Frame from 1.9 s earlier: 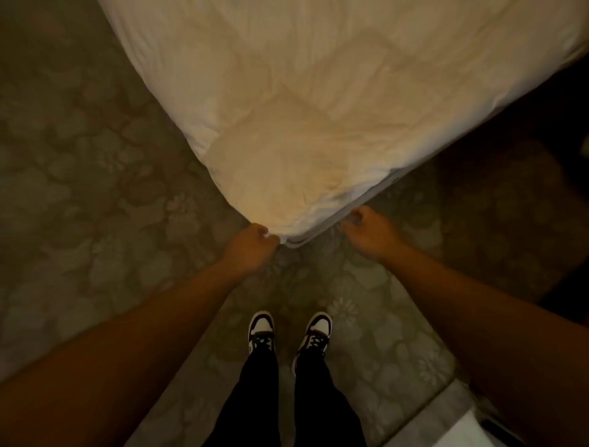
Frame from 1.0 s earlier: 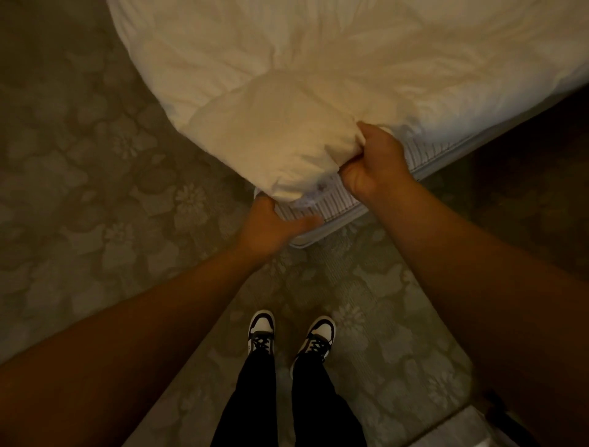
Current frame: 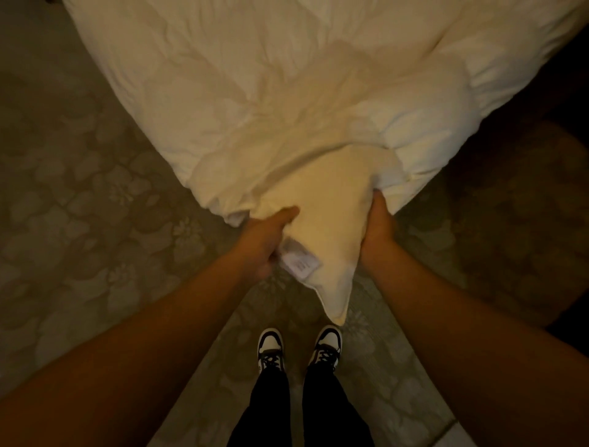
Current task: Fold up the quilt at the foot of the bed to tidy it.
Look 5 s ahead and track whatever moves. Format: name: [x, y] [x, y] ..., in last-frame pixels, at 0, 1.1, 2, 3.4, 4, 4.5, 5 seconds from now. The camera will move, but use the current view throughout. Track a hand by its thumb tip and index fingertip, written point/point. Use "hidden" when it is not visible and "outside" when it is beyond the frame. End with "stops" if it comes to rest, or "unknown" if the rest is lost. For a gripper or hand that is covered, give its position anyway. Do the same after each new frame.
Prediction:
white quilt: [304, 111] outside outside outside outside outside outside
left hand: [301, 218]/[296, 217] outside/[560, 101] outside outside outside outside outside
right hand: [373, 192]/[363, 199] outside outside outside outside outside outside

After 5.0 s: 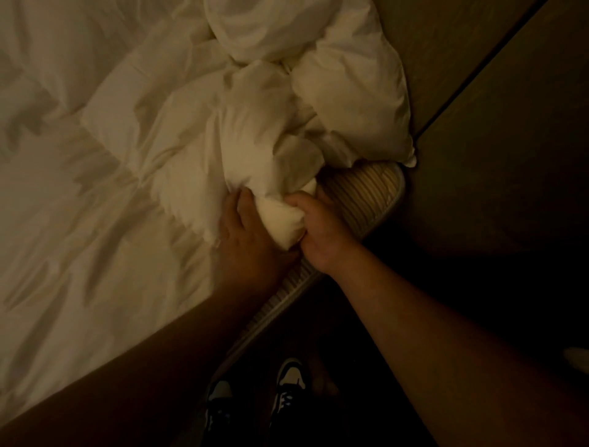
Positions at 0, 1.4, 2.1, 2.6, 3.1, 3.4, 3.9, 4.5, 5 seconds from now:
white quilt: [166, 138] [201, 201] [267, 199] [249, 206] [249, 208] [260, 196] [226, 216] [34, 357] outside
left hand: [297, 241]/[248, 191] [329, 299]/[294, 243] [359, 295]/[340, 262] [377, 335]/[360, 302] [321, 331]/[318, 277] [330, 306]/[320, 279] [327, 334]/[319, 317] outside outside
right hand: [284, 198]/[282, 183] [362, 209]/[406, 197] [407, 226]/[431, 210] [417, 266]/[468, 248] [377, 236]/[402, 238] [404, 207]/[434, 209] [405, 260]/[424, 260] outside/[134, 439] outside

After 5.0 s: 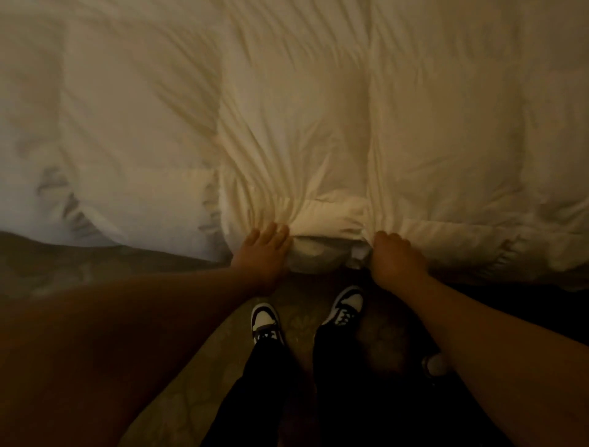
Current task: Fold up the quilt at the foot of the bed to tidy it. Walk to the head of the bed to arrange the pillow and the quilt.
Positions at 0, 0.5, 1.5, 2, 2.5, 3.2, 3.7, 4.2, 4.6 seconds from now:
white quilt: [294, 129] outside stops
left hand: [290, 262]/[288, 229] [178, 259]/[161, 232] unknown
right hand: [369, 260]/[374, 246] [247, 239]/[255, 194] unknown

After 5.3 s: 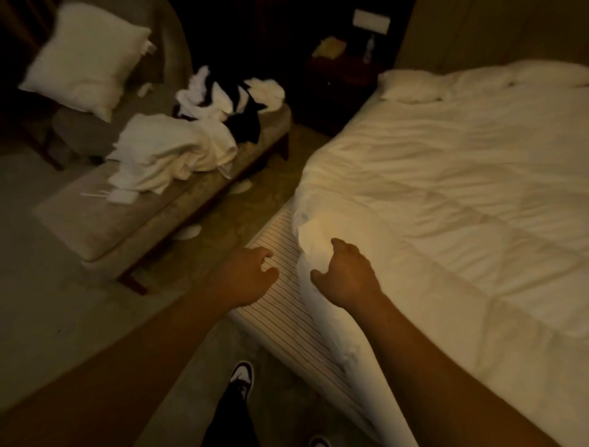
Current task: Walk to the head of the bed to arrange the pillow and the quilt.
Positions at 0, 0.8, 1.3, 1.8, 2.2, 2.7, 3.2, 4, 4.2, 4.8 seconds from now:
white quilt: [460, 212] [408, 225] [448, 239] [442, 206] [414, 214] [337, 249] [529, 260] stops
left hand: [278, 266]/[272, 248] [301, 261]/[297, 270] [349, 260]/[352, 272] [317, 206]/[309, 213] [239, 233]/[249, 223] [134, 293]/[157, 277] [112, 266]/[136, 256] [173, 72]/[187, 70] [204, 61]/[216, 60] [295, 16]/[302, 16]
right hand: [310, 268]/[336, 239] [354, 253]/[354, 244] [378, 245]/[385, 236] [306, 232]/[325, 222] [301, 262]/[315, 253] [191, 340]/[212, 322] [144, 297]/[180, 282] [185, 77]/[214, 69] [221, 61]/[246, 53] [315, 17]/[334, 12]

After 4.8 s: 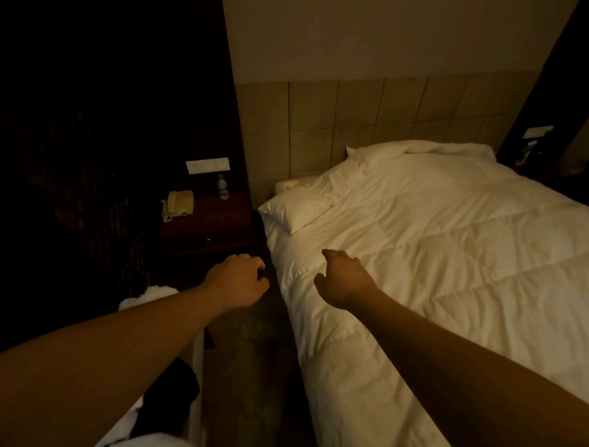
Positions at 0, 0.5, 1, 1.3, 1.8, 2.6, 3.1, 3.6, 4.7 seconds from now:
white quilt: [437, 258] [437, 258] [437, 258] [437, 258] [335, 177] [324, 188] [312, 197] [319, 182] [341, 208]
left hand: [270, 276]/[264, 262] [246, 197]/[245, 194] [268, 180]/[268, 182] [278, 187]/[275, 191] [280, 202]/[278, 206] [288, 190]/[275, 195] [260, 208]/[254, 213] [284, 183]/[280, 175] [310, 216]/[319, 216]
right hand: [318, 271]/[326, 247] [281, 196]/[291, 187] [294, 183]/[303, 180] [297, 188]/[308, 190] [294, 190]/[296, 197] [290, 202]/[306, 205] [272, 203]/[276, 208] [291, 180]/[300, 188] [312, 236]/[324, 238]

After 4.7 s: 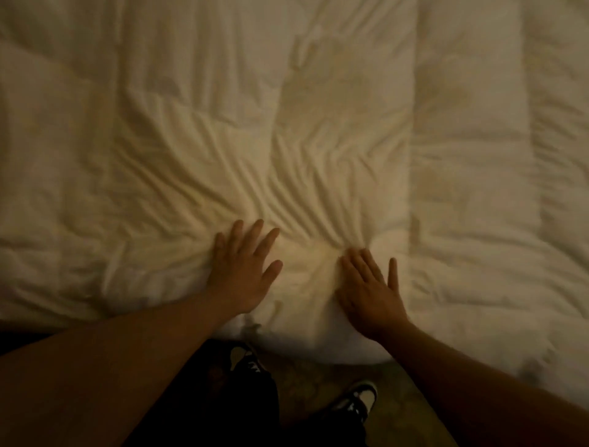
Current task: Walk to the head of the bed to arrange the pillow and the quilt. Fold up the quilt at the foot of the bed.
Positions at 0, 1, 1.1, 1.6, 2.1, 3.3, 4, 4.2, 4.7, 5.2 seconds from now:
white quilt: [304, 166] [488, 131] [488, 131] [488, 131] outside outside outside outside outside outside
left hand: [289, 262]/[282, 228] outside outside outside outside outside outside outside outside outside
right hand: [349, 288]/[355, 256] outside outside outside outside outside outside outside outside outside

